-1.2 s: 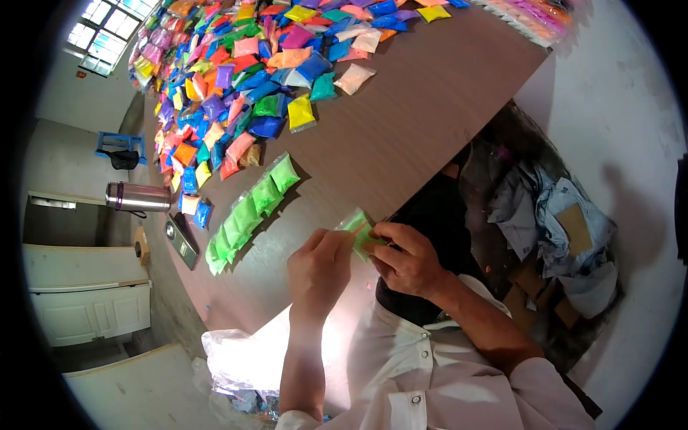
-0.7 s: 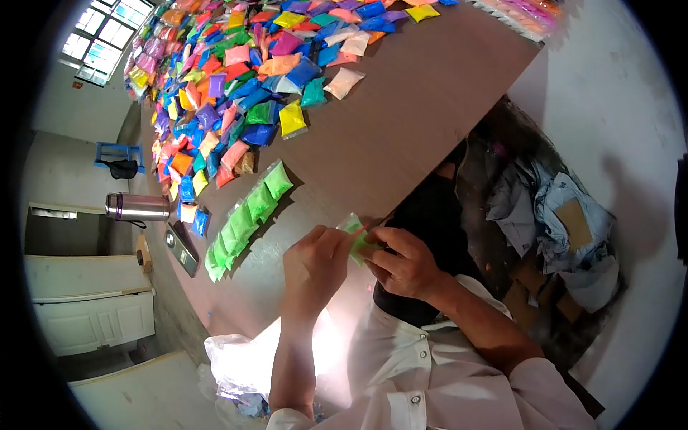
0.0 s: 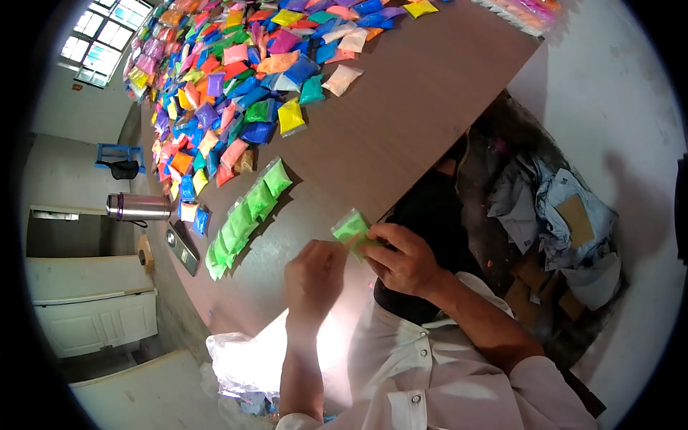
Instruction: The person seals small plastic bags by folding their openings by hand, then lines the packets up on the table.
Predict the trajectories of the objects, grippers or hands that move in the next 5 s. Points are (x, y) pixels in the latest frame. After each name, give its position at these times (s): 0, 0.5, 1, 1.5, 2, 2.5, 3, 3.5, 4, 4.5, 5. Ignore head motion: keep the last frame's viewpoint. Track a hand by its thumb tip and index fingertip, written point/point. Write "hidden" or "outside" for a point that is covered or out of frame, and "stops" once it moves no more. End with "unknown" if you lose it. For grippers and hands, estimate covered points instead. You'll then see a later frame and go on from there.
small green-filled plastic packet: (351, 231) (352, 234) (355, 218) (356, 214) (355, 219) (357, 218) (358, 218) (357, 213) (363, 216) (376, 211) (379, 220)
thin pink stick tool: (350, 243) (325, 233) (331, 236) (346, 226) (336, 230) (329, 231) (326, 235) (356, 226) (341, 206) (354, 208) (365, 208)
left hand: (336, 245)/(335, 248) (321, 243)/(320, 244) (324, 246)/(322, 243) (335, 231)/(333, 233) (331, 238)/(328, 241) (329, 242)/(329, 248) (323, 245)/(321, 247) (347, 234)/(343, 234) (332, 215)/(330, 217) (344, 216)/(341, 220) (354, 217)/(352, 219)
right hand: (369, 254)/(363, 247) (371, 253)/(363, 247) (369, 239)/(366, 221) (364, 234)/(360, 210) (368, 238)/(361, 211) (371, 236)/(361, 212) (369, 238)/(361, 213) (364, 237)/(377, 221) (376, 226)/(383, 221) (383, 224)/(395, 219) (378, 232)/(385, 222)

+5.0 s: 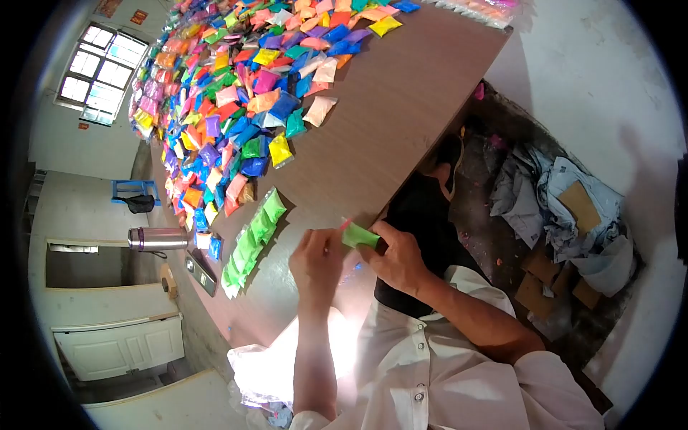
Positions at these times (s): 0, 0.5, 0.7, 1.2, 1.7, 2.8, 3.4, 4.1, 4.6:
small green-filled plastic packet: (360, 235) (354, 245) (355, 250) (356, 237) (356, 242) (329, 213) (314, 230) (316, 230) (319, 224)
thin pink stick tool: (345, 226) (336, 234) (339, 237) (346, 243) (342, 237) (271, 278) stops
left hand: (336, 235)/(334, 237) (330, 244)/(329, 249) (332, 249)/(331, 254) (339, 247)/(336, 252) (331, 241)/(330, 246) (271, 285)/(271, 289) stops
right hand: (360, 246)/(367, 237) (361, 253)/(368, 249) (365, 260)/(369, 253) (355, 246)/(365, 247) (358, 241)/(369, 251) (330, 218)/(336, 204) (327, 255)/(310, 228) (324, 263)/(309, 226) (335, 254)/(316, 220)

